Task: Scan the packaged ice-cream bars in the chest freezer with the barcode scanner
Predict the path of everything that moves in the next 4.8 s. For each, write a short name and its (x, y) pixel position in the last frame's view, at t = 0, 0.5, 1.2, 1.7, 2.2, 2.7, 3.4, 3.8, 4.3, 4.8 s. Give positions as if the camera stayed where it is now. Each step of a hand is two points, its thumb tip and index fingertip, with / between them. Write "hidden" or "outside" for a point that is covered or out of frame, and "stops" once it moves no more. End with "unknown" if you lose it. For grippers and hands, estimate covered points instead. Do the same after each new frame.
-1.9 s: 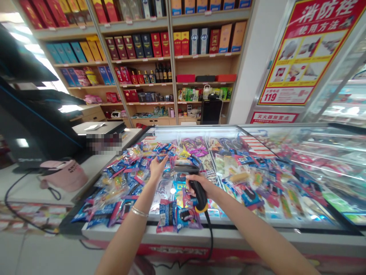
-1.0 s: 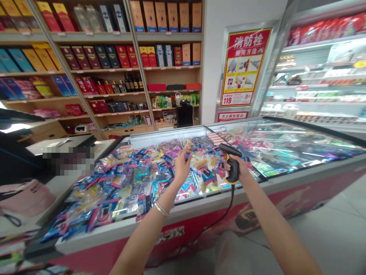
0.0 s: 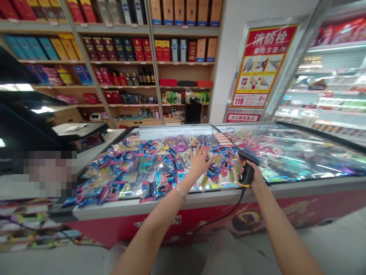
black and yellow barcode scanner: (248, 168) (186, 156) (171, 164) (171, 165) (172, 162) (172, 163) (172, 165) (174, 163) (173, 166) (174, 167)
blue and pink packet: hidden hidden (146, 150) (150, 150) (152, 150) (152, 150) (153, 153) (148, 155) (149, 156) (150, 158)
left hand: (212, 157)/(211, 147) (147, 147)/(148, 140) (149, 149)/(148, 146) (147, 145)/(153, 144) (153, 147)/(156, 146) (152, 147)/(153, 147) (157, 154)/(155, 151) (155, 155)/(152, 151) (150, 151)/(149, 153) (151, 153)/(151, 155)
right hand: (245, 161)/(240, 161) (182, 149)/(179, 151) (166, 157)/(163, 163) (166, 157)/(165, 161) (169, 155)/(167, 158) (168, 156)/(167, 159) (167, 158)/(164, 160) (167, 158)/(166, 160) (164, 163)/(165, 164) (165, 163)/(165, 163)

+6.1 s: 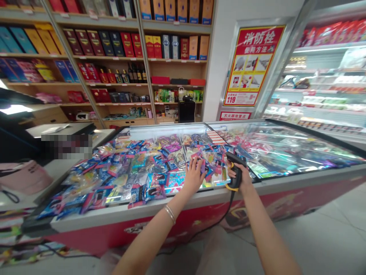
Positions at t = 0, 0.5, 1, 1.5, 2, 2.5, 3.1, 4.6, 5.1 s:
black and yellow barcode scanner: (236, 170) (235, 169) (192, 162) (158, 166) (158, 167) (161, 167) (157, 170) (233, 169) (235, 164)
blue and pink packet: hidden hidden hidden (144, 159) (133, 157) (135, 156) (135, 156) (197, 160) (205, 153)
left hand: (207, 171)/(204, 160) (204, 170)/(205, 162) (158, 154)/(159, 146) (146, 163)/(146, 154) (133, 152)/(133, 151) (140, 157)/(137, 152) (141, 156)/(141, 153) (205, 169)/(199, 157) (213, 159)/(207, 151)
right hand: (234, 164)/(232, 162) (234, 164)/(231, 161) (189, 156)/(187, 154) (154, 160)/(152, 161) (155, 161)/(151, 167) (153, 165)/(156, 169) (149, 170)/(154, 174) (231, 162)/(227, 160) (234, 157)/(231, 155)

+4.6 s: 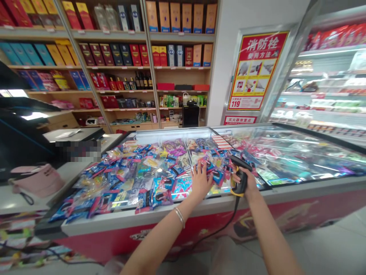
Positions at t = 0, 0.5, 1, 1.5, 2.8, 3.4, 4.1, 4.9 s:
black and yellow barcode scanner: (241, 175) (243, 170) (226, 162) (186, 161) (176, 166) (177, 164) (236, 168) (245, 175)
blue and pink packet: (204, 165) (212, 159) hidden hidden hidden hidden hidden hidden
blue and pink packet: hidden hidden hidden (171, 164) (157, 157) (157, 155) (205, 156) (213, 158)
left hand: (212, 174)/(206, 162) (219, 164)/(214, 156) (183, 151)/(183, 142) (172, 167)/(173, 157) (157, 162)/(159, 153) (156, 161)/(159, 152) (208, 160)/(206, 151) (220, 165)/(217, 154)
right hand: (239, 168)/(235, 166) (241, 162)/(238, 161) (224, 156)/(221, 155) (181, 154)/(179, 157) (174, 159)/(167, 160) (176, 157)/(169, 159) (234, 162)/(232, 162) (241, 171)/(239, 167)

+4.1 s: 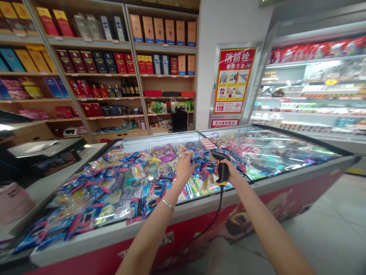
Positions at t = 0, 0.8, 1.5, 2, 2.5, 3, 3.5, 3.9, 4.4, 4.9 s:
black and yellow barcode scanner: (222, 167) (230, 173) (170, 170) (163, 171) (165, 170) stops
blue and pink packet: (193, 159) (201, 160) hidden hidden hidden hidden hidden hidden hidden hidden
clear packet with yellow snack: hidden hidden hidden (138, 167) (146, 162) (147, 160) (147, 167) (149, 165) (149, 167) (136, 166)
left hand: (196, 163)/(193, 153) (207, 166)/(204, 155) (146, 165)/(140, 162) (141, 171)/(141, 168) (150, 162)/(151, 157) (150, 163)/(149, 158) (151, 166)/(151, 161) (151, 167)/(152, 163) (149, 174)/(151, 164) (136, 168)/(133, 163)
right hand: (220, 162)/(218, 162) (226, 170)/(224, 166) (165, 165)/(165, 167) (159, 165)/(158, 170) (160, 163)/(158, 168) (163, 164)/(162, 166) stops

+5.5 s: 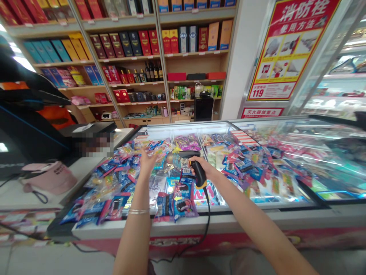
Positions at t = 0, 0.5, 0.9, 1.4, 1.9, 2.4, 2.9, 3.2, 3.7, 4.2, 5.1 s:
black and yellow barcode scanner: (197, 167) (197, 167) (195, 170) (193, 170) (189, 173) (189, 174) (190, 174) (191, 173) (227, 179) (284, 179) (281, 171)
clear packet with yellow snack: (157, 155) (162, 156) (165, 158) (165, 152) (162, 150) (163, 151) (162, 153) (163, 153) (184, 148) (235, 159) (237, 158)
left hand: (160, 154)/(150, 148) (165, 152)/(162, 151) (161, 151)/(155, 147) (168, 151)/(165, 149) (165, 150)/(162, 147) (166, 150)/(163, 146) (166, 151)/(163, 147) (165, 150)/(162, 145) (189, 149)/(184, 139) (240, 159)/(240, 152) (238, 154)/(232, 143)
right hand: (189, 160)/(190, 163) (189, 160)/(189, 164) (187, 162)/(187, 166) (184, 165)/(184, 169) (184, 168)/(178, 168) (183, 168)/(179, 169) (183, 168)/(178, 169) (184, 169)/(179, 168) (223, 174)/(217, 176) (280, 169)/(271, 168) (270, 163)/(269, 162)

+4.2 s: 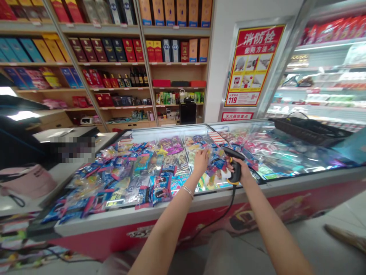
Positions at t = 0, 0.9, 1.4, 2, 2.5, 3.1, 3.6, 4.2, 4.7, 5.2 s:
black and yellow barcode scanner: (235, 165) (231, 159) (163, 169) (156, 173) (157, 171) (157, 172) stops
clear packet with yellow snack: hidden hidden hidden hidden (116, 170) (117, 169) (124, 159) (125, 161) (124, 162) (130, 161)
left hand: (208, 154)/(209, 149) (205, 150)/(202, 142) (134, 155)/(132, 148) (128, 170)/(120, 167) (119, 172)/(122, 171) (107, 162)/(108, 164) (123, 150)/(122, 154) (121, 152)/(120, 155) (122, 152)/(120, 156) (127, 154)/(129, 151)
right hand: (232, 159)/(228, 158) (224, 154)/(225, 154) (156, 165)/(154, 164) (151, 165)/(149, 169) (151, 165)/(149, 167) (151, 166)/(148, 169) (151, 168)/(148, 171) (149, 169)/(149, 175) stops

